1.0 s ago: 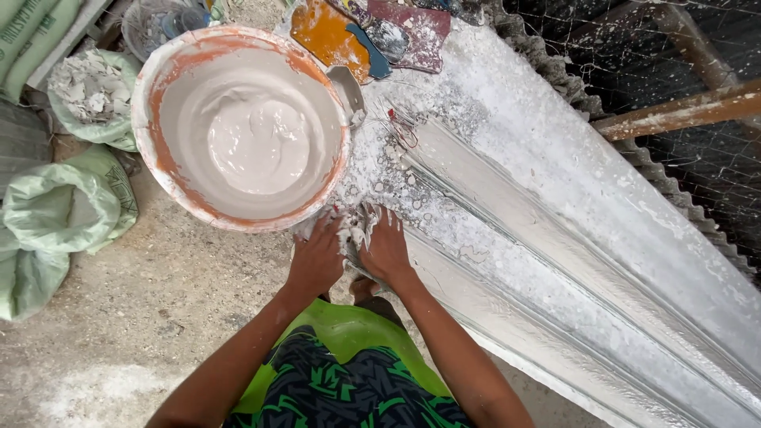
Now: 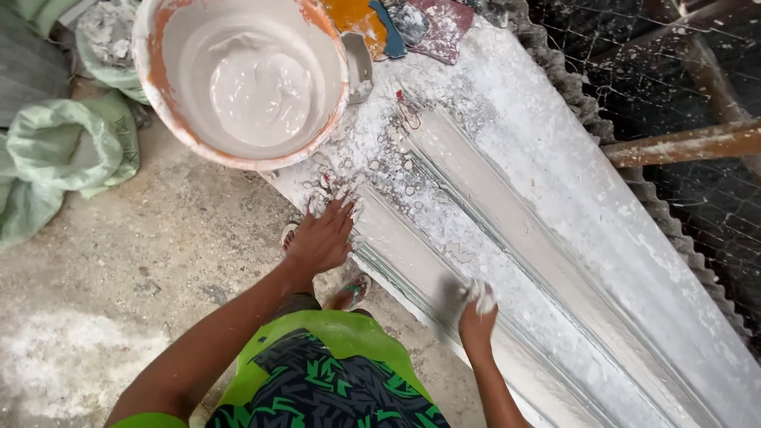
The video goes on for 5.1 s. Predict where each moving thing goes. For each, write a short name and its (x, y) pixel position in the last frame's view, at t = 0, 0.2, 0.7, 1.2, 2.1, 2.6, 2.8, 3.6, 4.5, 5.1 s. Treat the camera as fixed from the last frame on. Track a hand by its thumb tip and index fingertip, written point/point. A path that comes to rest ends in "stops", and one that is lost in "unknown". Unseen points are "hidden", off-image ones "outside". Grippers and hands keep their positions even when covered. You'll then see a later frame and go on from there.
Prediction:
left hand: (352, 246)/(350, 219) (378, 273)/(375, 254) (332, 237)/(328, 222) (348, 240)/(343, 227) (363, 223)/(355, 197) (371, 155)/(369, 142) (373, 146)/(371, 141) (389, 122)/(390, 115) (390, 121)/(390, 106) (408, 149)/(414, 151)
right hand: (467, 281)/(480, 275) (434, 230)/(437, 219) (353, 207)/(361, 197) (453, 327)/(472, 313) (501, 198)/(482, 190) (405, 127)/(422, 125) (417, 124)/(427, 120) (406, 138)/(411, 130) (431, 146)/(440, 141) (440, 153)/(449, 148)

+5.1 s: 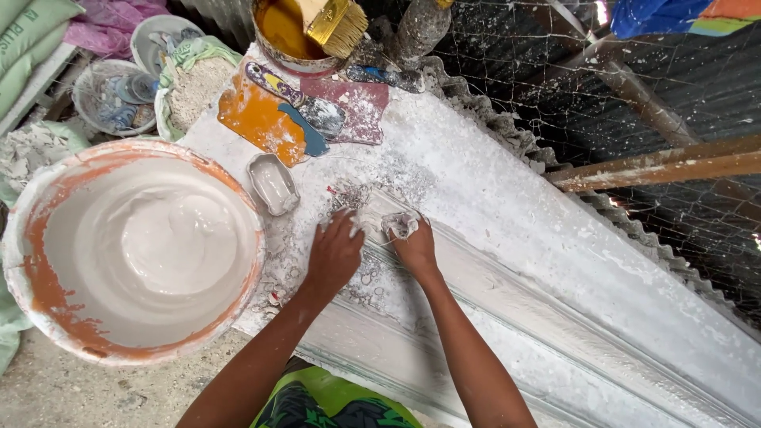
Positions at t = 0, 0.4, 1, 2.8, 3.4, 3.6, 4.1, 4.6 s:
orange plastic basin of plaster: (134, 250) (134, 250) (134, 250) (134, 250) (134, 250) (134, 250) (134, 250) (199, 226)
left hand: (356, 240)/(362, 239) (369, 244)/(368, 230) (368, 241)/(365, 224) (276, 391)/(271, 362) (310, 378)/(305, 351) (326, 384)/(327, 353) (172, 392)/(135, 378) (95, 221)/(62, 198)
right hand: (390, 229)/(399, 219) (420, 256)/(430, 243) (389, 236)/(397, 213) (404, 152)/(394, 147) (373, 231)/(396, 210) (470, 285)/(483, 273) (519, 257)/(493, 244) (202, 262)/(203, 239)

